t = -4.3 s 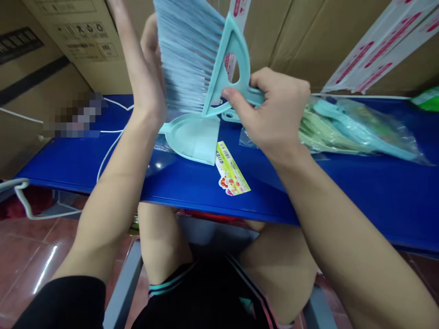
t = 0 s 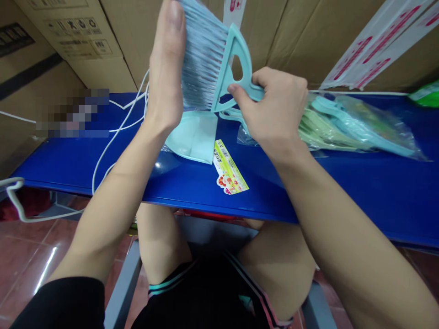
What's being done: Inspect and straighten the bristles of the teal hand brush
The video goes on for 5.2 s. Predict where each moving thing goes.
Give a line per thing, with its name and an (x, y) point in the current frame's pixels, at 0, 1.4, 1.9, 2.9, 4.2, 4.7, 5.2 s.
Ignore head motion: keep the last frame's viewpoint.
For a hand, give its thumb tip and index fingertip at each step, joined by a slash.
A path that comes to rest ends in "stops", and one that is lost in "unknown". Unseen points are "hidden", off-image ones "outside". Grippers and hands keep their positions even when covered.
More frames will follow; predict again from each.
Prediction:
teal hand brush with blue bristles: (222, 68) (220, 76) (226, 60) (227, 56) (224, 61) (214, 65) (223, 57)
left hand: outside (210, 74)/outside (213, 82)/outside (220, 72)/outside (214, 53)/outside (194, 32)/outside (179, 28)/(188, 1)
right hand: (232, 89)/(241, 101) (225, 97)/(253, 106) (227, 92)/(248, 107) (227, 91)/(249, 105) (228, 84)/(238, 97) (221, 91)/(231, 102) (231, 83)/(243, 95)

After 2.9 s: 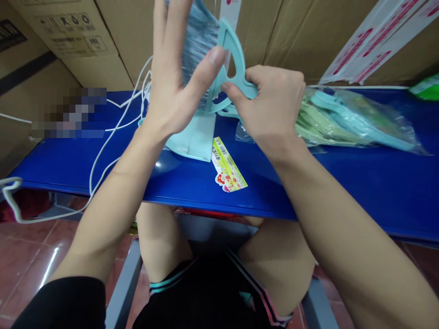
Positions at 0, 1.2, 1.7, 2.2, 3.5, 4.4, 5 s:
teal hand brush with blue bristles: (223, 50) (221, 56) (210, 60) (219, 52) (225, 44) (230, 41) (229, 42)
left hand: (215, 66)/outside (208, 46)/outside (186, 24)/outside (171, 20)/outside unknown
right hand: (224, 87)/(246, 101) (225, 80)/(236, 93) (218, 87)/(229, 98) (228, 79)/(241, 90) (237, 60)/(247, 83) (241, 57)/(252, 81) (237, 59)/(265, 79)

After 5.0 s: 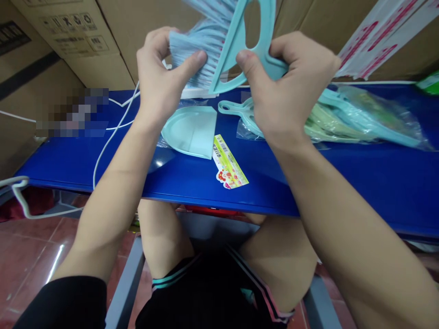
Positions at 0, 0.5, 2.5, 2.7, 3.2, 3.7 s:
teal hand brush with blue bristles: (229, 38) (229, 36) (240, 28) (241, 27) (246, 21) (245, 22)
right hand: (238, 55)/(266, 74) (239, 51)/(265, 72) (261, 26)/(290, 68) (266, 25)/(292, 71) (275, 18)/(294, 73) (268, 21)/(282, 62)

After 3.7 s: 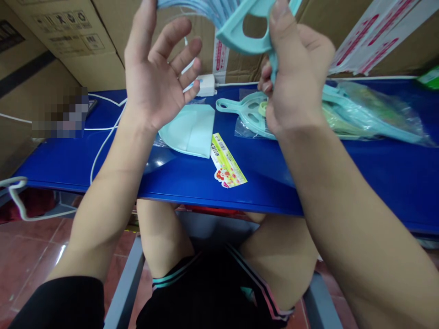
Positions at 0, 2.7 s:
teal hand brush with blue bristles: (240, 16) (148, 37)
left hand: outside/(195, 30) (121, 32)/(133, 30)
right hand: (264, 15)/(279, 58) (201, 212)/(208, 208)

